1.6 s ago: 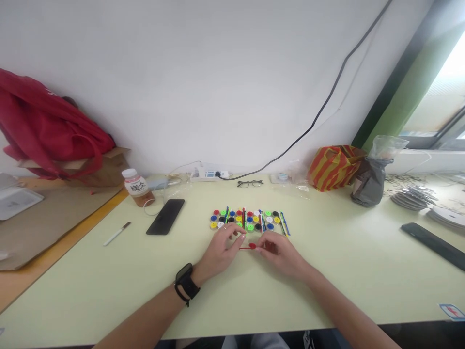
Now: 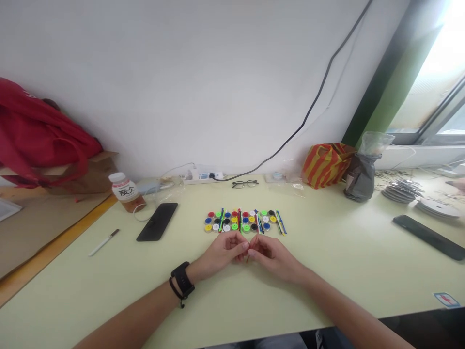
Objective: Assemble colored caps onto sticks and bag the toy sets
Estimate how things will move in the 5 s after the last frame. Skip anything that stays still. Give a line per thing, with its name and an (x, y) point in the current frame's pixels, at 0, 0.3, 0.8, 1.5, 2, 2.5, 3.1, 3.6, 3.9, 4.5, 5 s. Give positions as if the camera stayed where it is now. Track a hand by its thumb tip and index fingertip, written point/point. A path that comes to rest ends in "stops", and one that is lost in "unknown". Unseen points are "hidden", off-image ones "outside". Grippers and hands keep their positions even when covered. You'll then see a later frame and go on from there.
red cap-and-stick toy: (248, 248) (266, 221) (293, 216) hidden hidden hidden (296, 218) stops
blue round cap: (267, 226) (267, 226) (267, 226) (267, 226) (267, 226) (267, 226) (266, 224) (267, 225) (263, 228) (248, 237) (246, 234)
blue plastic stick: (282, 222) (282, 222) (282, 222) (280, 221) (280, 219) (285, 211) (274, 226) (276, 226) (274, 232) (256, 239) (244, 242)
left hand: (250, 245)/(248, 250) (249, 242)/(253, 253) (253, 247)/(253, 259) (252, 250)/(251, 259) (252, 252)/(251, 259) (253, 259)/(251, 262) (252, 256)/(248, 261) (251, 255)/(249, 258) (250, 249)/(251, 242) (250, 248)/(250, 246) (252, 249)/(252, 239)
right hand: (249, 250)/(253, 256) (270, 222)/(269, 227) (295, 217)/(300, 222) (282, 221)/(283, 224) (286, 220)/(285, 224) (287, 214)/(289, 217) (273, 229)/(268, 229) (275, 230)/(271, 230) (268, 235)/(266, 234) (261, 242)/(246, 242) (253, 246)/(246, 238)

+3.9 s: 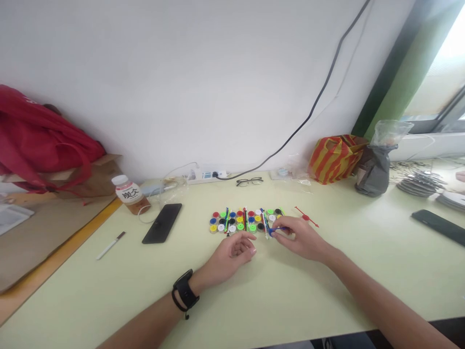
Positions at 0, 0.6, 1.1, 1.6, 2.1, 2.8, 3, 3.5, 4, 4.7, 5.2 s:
blue round cap: (271, 232) (253, 245) (252, 242) (252, 251) (254, 248) (253, 244) (253, 244) (254, 247) (251, 241) (254, 247) (257, 248)
blue plastic stick: (282, 233) (263, 241) (250, 245) (247, 254) (252, 252) (254, 246) (255, 247) (256, 249) (253, 244) (256, 248) (260, 250)
left hand: (257, 251)/(257, 242) (257, 250)/(257, 247) (259, 250)/(259, 239) (254, 256)/(255, 253) (256, 255)/(257, 253) (253, 250)/(248, 243) (254, 251)/(248, 244) (255, 255)/(251, 246) (253, 248)/(247, 241) (257, 257)/(251, 246) (260, 262)/(257, 252)
right hand: (276, 235)/(274, 234) (268, 243)/(252, 243) (260, 247)/(253, 239) (263, 255)/(260, 255) (263, 246)/(262, 246) (268, 232)/(271, 256) (263, 238)/(278, 254) (258, 249)/(264, 255) (263, 244)/(259, 237) (258, 250)/(263, 257) (258, 249)/(267, 259)

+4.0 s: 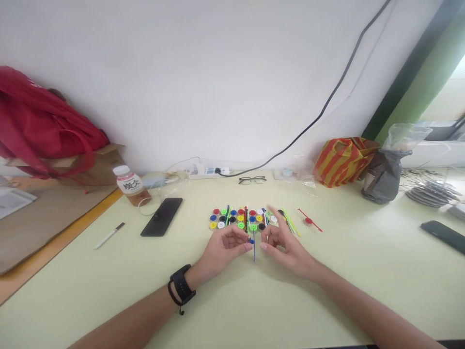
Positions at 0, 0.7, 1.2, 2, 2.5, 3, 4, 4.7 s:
blue round cap: (251, 241) (254, 248) (258, 249) (321, 219) hidden hidden (320, 218) (320, 218)
blue plastic stick: (254, 245) (258, 251) (265, 254) (321, 216) stops
left hand: (253, 248)/(247, 241) (256, 259)/(251, 246) (259, 263)/(257, 253) (255, 260)/(259, 258) (256, 263)/(259, 262) (255, 262)/(258, 266) stops
right hand: (263, 245)/(260, 237) (258, 251)/(263, 259) (259, 250)/(267, 261) (321, 218)/(328, 226) (299, 219)/(298, 224) (301, 222)/(300, 227) (292, 227)/(284, 223) (300, 227)/(294, 225)

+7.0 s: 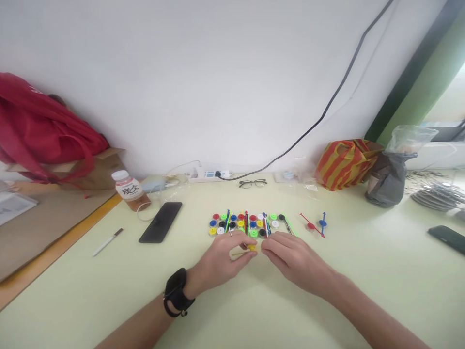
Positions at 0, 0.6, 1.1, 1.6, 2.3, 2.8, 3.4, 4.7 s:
yellow round cap: (252, 247) (250, 238) (252, 241) (252, 241) (252, 236) stops
yellow plastic stick: (253, 246) (253, 242) (253, 245) (253, 248) (253, 243) (251, 239) (253, 233) (254, 234)
left hand: (254, 253)/(258, 247) (252, 244)/(254, 236) (252, 240)/(255, 234) (252, 242)/(252, 239) (251, 239)/(253, 233) (249, 238)/(248, 229) stops
right hand: (269, 250)/(266, 257) (268, 241)/(263, 244) (270, 241)/(264, 227) (269, 243)/(272, 215) (260, 249)/(253, 234) (261, 251)/(259, 251) (260, 250)/(254, 228) (263, 243)/(262, 223)

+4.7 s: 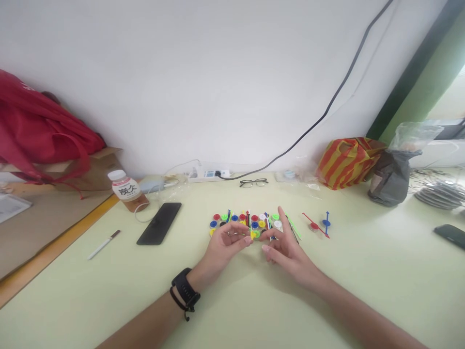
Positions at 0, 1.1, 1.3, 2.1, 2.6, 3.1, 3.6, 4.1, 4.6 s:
yellow round cap: (254, 235) (262, 247) (263, 245) (313, 214) stops
yellow plastic stick: (256, 236) (265, 252) (267, 251) (311, 214) stops
white round cap: (278, 225) (278, 225) (278, 225) (278, 225) (278, 225) (278, 225) (278, 225) (277, 224) (273, 233)
left hand: (251, 240)/(247, 232) (260, 253)/(256, 243) (259, 250)/(256, 234) (259, 250)/(258, 247) (260, 251)/(258, 250) (260, 252)/(258, 251) (261, 253)/(258, 252) (260, 252)/(258, 252) (261, 250)/(259, 241)
right hand: (266, 245)/(264, 224) (263, 247)/(268, 257) (264, 244)/(266, 251) (312, 221)/(311, 221) (295, 226)/(299, 232) (301, 227)/(301, 231) (298, 218)/(289, 210) (285, 230)/(277, 229) (278, 234)/(275, 235)

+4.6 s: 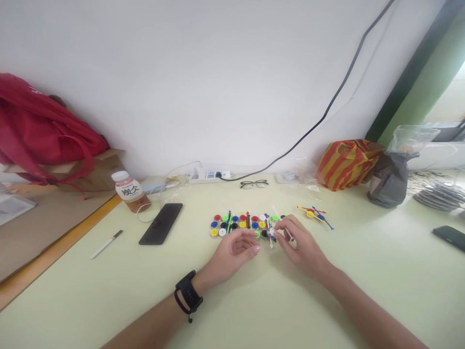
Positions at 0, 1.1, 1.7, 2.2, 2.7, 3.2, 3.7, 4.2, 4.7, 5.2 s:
white round cap: (273, 233) (255, 243) (256, 245) (256, 250) (256, 251) (259, 245) stops
white plastic stick: (286, 232) (262, 249) (258, 249) (257, 253) (259, 254) (261, 250) stops
left hand: (262, 250)/(260, 241) (263, 252)/(262, 242) (261, 252)/(263, 245) (259, 254)/(261, 252) (263, 257)/(261, 255) (258, 247)/(258, 240) stops
right hand: (278, 235)/(275, 236) (266, 248)/(261, 254) (266, 248)/(262, 252) (265, 249)/(264, 254) (266, 249)/(265, 255) (276, 239)/(269, 224) (268, 250)/(284, 265) (269, 247)/(265, 229) (268, 256)/(291, 271) (267, 250)/(262, 238)

